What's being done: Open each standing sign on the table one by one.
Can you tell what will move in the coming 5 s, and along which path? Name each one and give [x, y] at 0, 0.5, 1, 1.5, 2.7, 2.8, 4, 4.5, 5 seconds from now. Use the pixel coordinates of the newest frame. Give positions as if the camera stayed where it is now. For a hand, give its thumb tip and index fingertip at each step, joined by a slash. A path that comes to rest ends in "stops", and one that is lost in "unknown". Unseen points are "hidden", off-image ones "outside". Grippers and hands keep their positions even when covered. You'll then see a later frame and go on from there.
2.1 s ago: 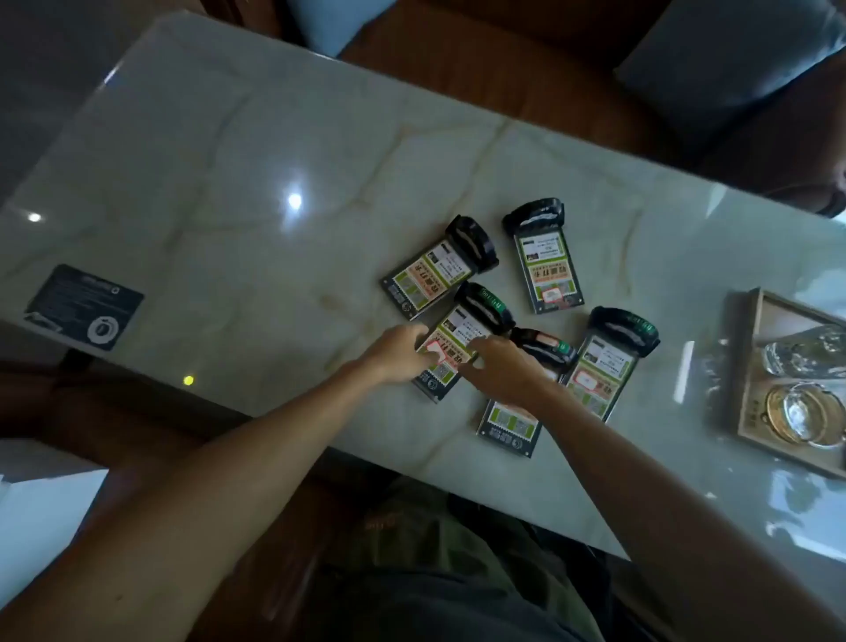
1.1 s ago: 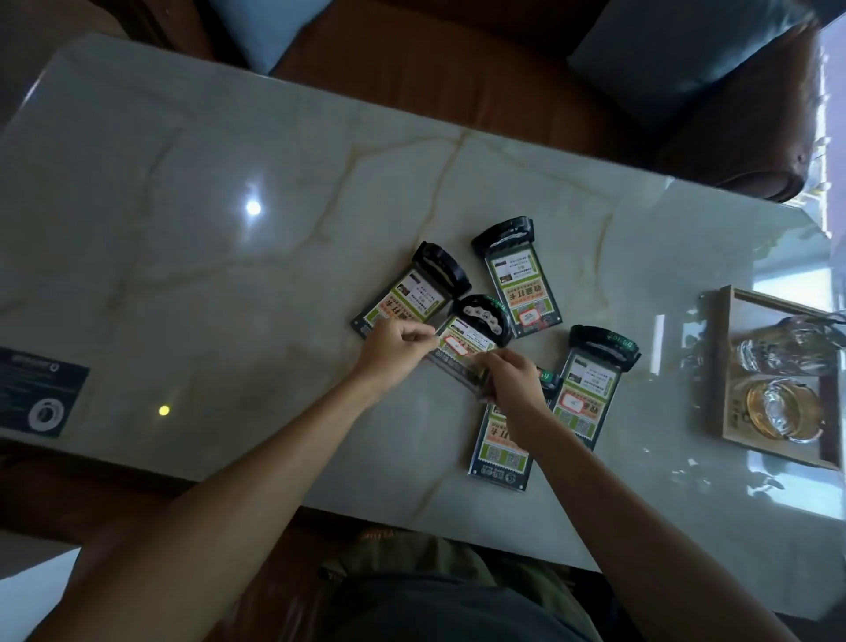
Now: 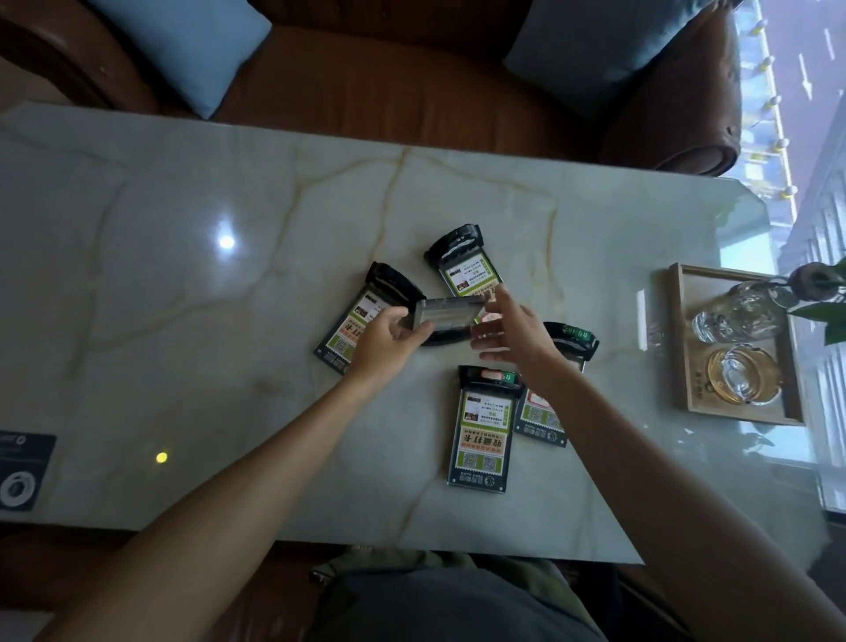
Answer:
acrylic sign with black base: [484, 430] [484, 430] [475, 406] [477, 370] [461, 381] stops
acrylic sign with black base: [554, 388] [554, 388] [554, 388] [554, 388] [559, 388] [561, 386] [605, 281] [611, 278] [611, 278]
acrylic sign with black base: [467, 266] [467, 266] [467, 266] [467, 266] [467, 266] [467, 266] [467, 266] [467, 266] [475, 284]
left hand: [435, 321]/[414, 318] [468, 433]/[445, 433] [459, 426]/[447, 409] [459, 374]/[462, 381] [550, 419]/[545, 428] [559, 418]/[548, 420] [583, 281]/[583, 297] [522, 319]/[489, 330] [507, 334]/[489, 325]
right hand: [498, 289]/[478, 314] [511, 444]/[513, 444] [493, 432]/[507, 404] [509, 375]/[501, 377] [576, 424]/[573, 422] [578, 427]/[579, 418] [654, 257]/[637, 270] [541, 313]/[540, 306] [526, 306]/[523, 295]

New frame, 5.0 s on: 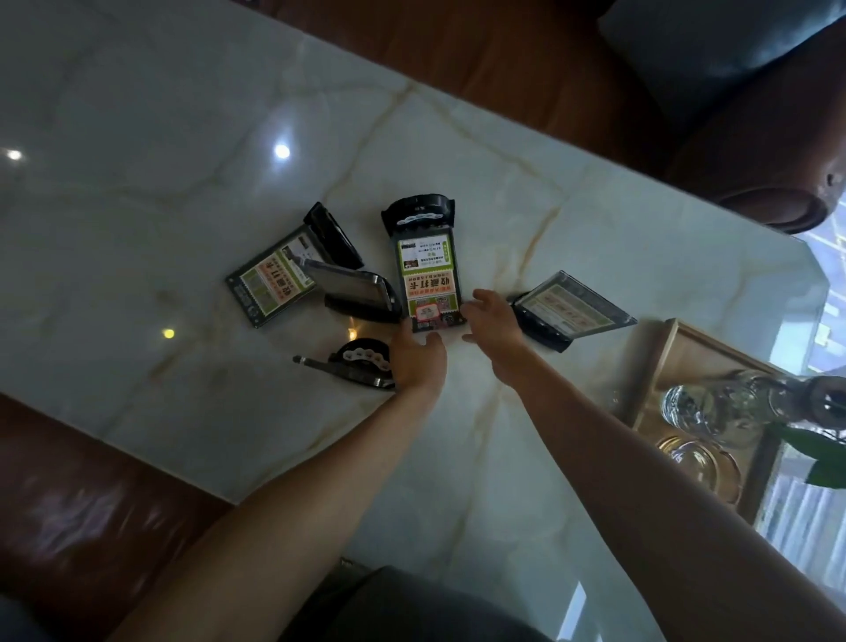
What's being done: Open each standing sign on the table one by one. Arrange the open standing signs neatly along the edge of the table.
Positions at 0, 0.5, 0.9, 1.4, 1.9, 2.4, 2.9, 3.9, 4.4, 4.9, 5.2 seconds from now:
acrylic sign with black base: [426, 265] [464, 325] [462, 326] [476, 345] [423, 340] [423, 340] [423, 340] [423, 340] [423, 340] [423, 340] [466, 351]
acrylic sign with black base: [286, 267] [286, 267] [286, 267] [286, 267] [286, 267] [277, 267] [304, 277] [270, 210] [259, 241] [249, 236] [249, 236]
left hand: [430, 332]/[421, 315] [471, 377]/[455, 380] [465, 351]/[465, 354] [463, 349]/[469, 332] [266, 188]/[267, 168] [233, 254]/[225, 231] [236, 290]/[237, 279] [203, 185]/[206, 178] [226, 208]/[235, 202] [406, 246]/[416, 222] [506, 364]/[498, 320]
right hand: [462, 308]/[473, 295] [496, 359]/[509, 357] [513, 328]/[502, 344] [502, 310]/[514, 331] [338, 193]/[360, 159] [251, 261]/[242, 223] [287, 289]/[266, 246] [274, 189]/[271, 189] [294, 196]/[289, 194] [561, 252]/[566, 230] [603, 321]/[614, 285]

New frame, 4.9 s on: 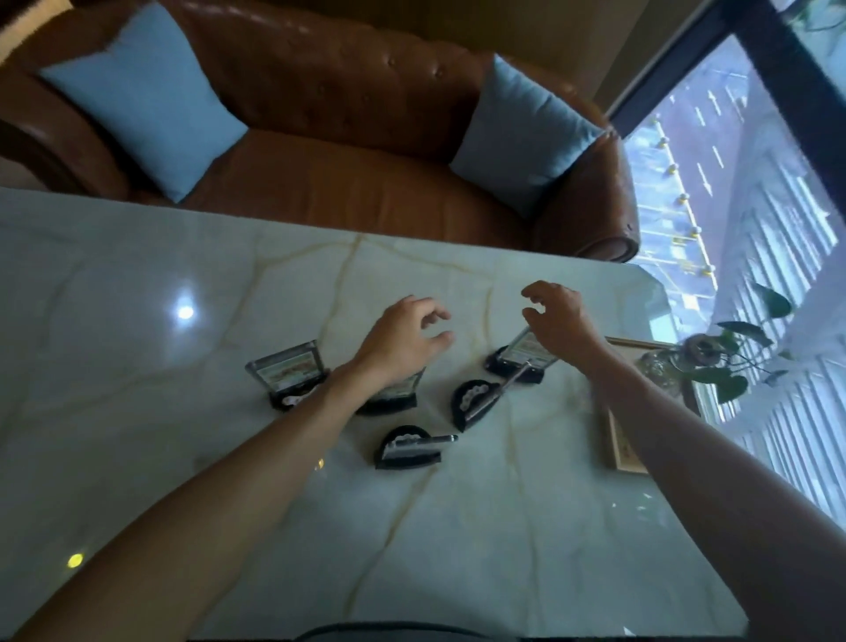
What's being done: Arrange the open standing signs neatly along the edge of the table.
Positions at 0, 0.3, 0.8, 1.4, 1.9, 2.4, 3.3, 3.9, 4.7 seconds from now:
acrylic sign with black base: [525, 355] [529, 352] [544, 332] [639, 257] [649, 265] [647, 269] [650, 277] stops
acrylic sign with black base: [486, 398] [498, 393] [508, 370] [585, 253] [604, 258] [617, 264] [595, 264] [595, 254] [595, 254]
left hand: [454, 334]/[448, 318] [536, 386]/[514, 363] [527, 340]/[524, 341] [604, 232]/[612, 233] [621, 231]/[632, 234] [672, 227]/[636, 236] [639, 232]/[625, 223] [508, 247]/[495, 243] [400, 364]/[410, 354]
right hand: [528, 311]/[524, 298] [567, 344]/[561, 321] [590, 310]/[582, 315] [686, 239]/[669, 231] [696, 246]/[689, 243] [699, 246]/[685, 242] [692, 239]/[703, 266] [594, 239]/[598, 243] [447, 431]/[446, 429]

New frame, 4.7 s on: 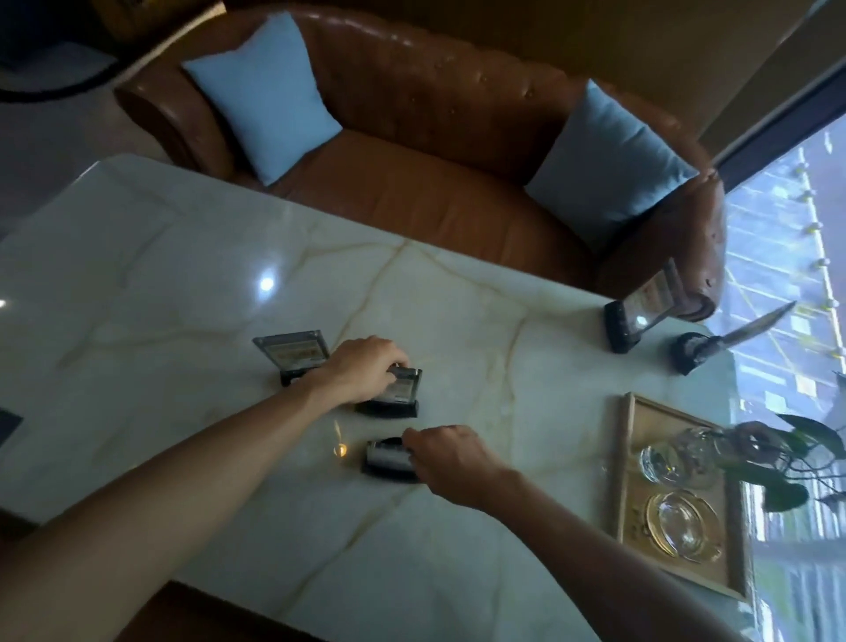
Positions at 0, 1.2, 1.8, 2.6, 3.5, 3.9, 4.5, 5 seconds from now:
acrylic sign with black base: [394, 389] [534, 272] [534, 264] stops
acrylic sign with black base: [394, 457] [587, 286] [594, 286] stops
acrylic sign with black base: [296, 357] [296, 357] [296, 357] [311, 354] [457, 251] [464, 246] stops
left hand: [392, 372]/[407, 365] [555, 246]/[564, 247] [438, 255]/[431, 236] [270, 332]/[286, 328] [449, 224]/[455, 223] [484, 212]/[481, 199] [697, 264]/[677, 263] [705, 291]/[679, 290]
right hand: [416, 451]/[417, 448] [616, 263]/[616, 268] [533, 254]/[547, 240] [329, 319]/[318, 320] [489, 226]/[478, 224] [539, 219]/[531, 212] [772, 290]/[795, 302] [766, 326]/[767, 319]

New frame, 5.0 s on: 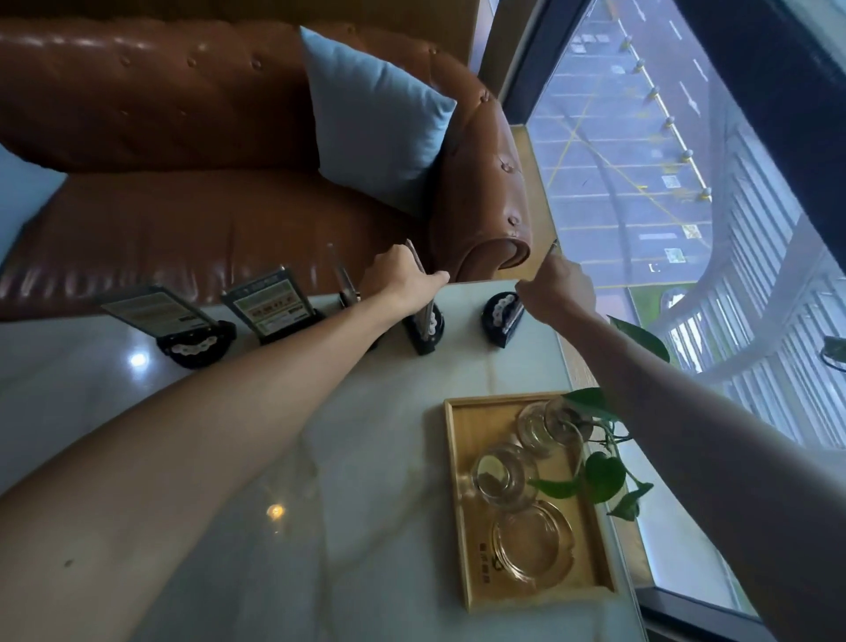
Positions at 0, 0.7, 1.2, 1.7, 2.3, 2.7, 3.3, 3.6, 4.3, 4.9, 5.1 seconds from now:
acrylic sign with black base: [350, 294] [350, 294] [350, 294] [350, 294] [356, 308] [361, 294] [373, 278] [372, 279] [353, 277] stops
acrylic sign with black base: [513, 307] [513, 276] [514, 272] [514, 272] [529, 256] stops
acrylic sign with black base: [422, 307] [448, 275] [453, 271] [454, 270] [431, 265] stops
left hand: [450, 273]/[420, 283] [445, 247]/[458, 244] [448, 241]/[465, 239] [452, 240]/[460, 226] [370, 276]/[319, 247] [334, 267]/[345, 261] [352, 250]/[372, 241] [347, 253]/[370, 245] [297, 272]/[290, 238] [235, 291]/[240, 287] [240, 294]/[246, 276]
right hand: [532, 285]/[535, 273] [556, 241]/[539, 239] [556, 236]/[541, 235] [552, 241]/[538, 232] [406, 222]/[386, 199] [372, 247]/[360, 244] [394, 243]/[389, 248] [393, 244]/[387, 251] [341, 234]/[347, 224] [275, 283]/[272, 289] [259, 306]/[263, 304]

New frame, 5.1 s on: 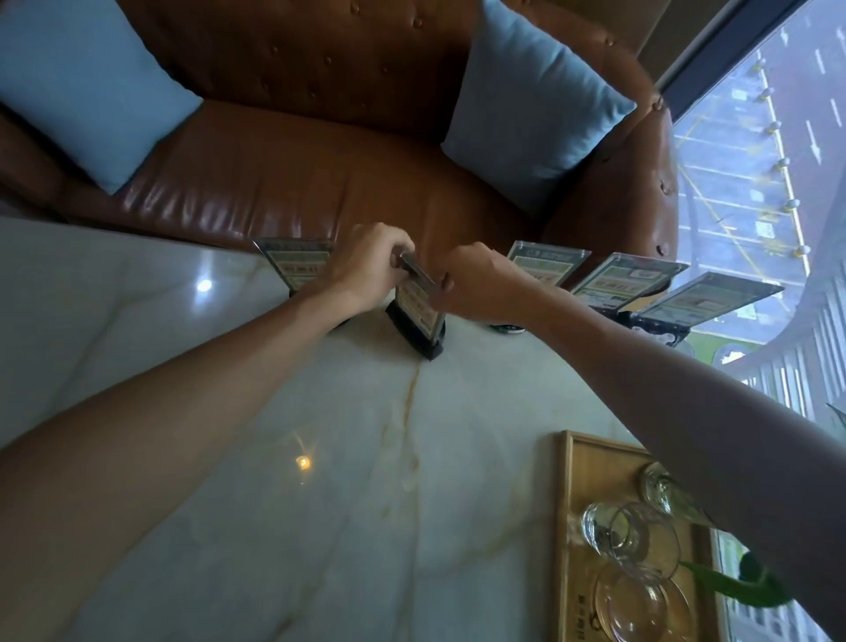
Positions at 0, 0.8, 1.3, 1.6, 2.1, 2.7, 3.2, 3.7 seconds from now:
acrylic sign with black base: [419, 307] [430, 295] [450, 274] [449, 277] [442, 285] stops
acrylic sign with black base: [299, 269] [299, 269] [299, 269] [299, 269] [299, 269] [316, 286] [335, 272] [362, 266]
left hand: [408, 273]/[417, 255] [407, 258]/[415, 256] [431, 233]/[449, 231] [435, 237]/[452, 234] [394, 214]/[387, 199] [311, 263]/[297, 245] [297, 240]/[305, 239] [331, 226]/[341, 224]
right hand: [431, 293]/[439, 292] [450, 253]/[450, 251] [478, 245]/[471, 242] [478, 248]/[477, 246] [455, 234]/[457, 228] [361, 240]/[361, 254] [341, 235]/[337, 235] [375, 229]/[386, 234]

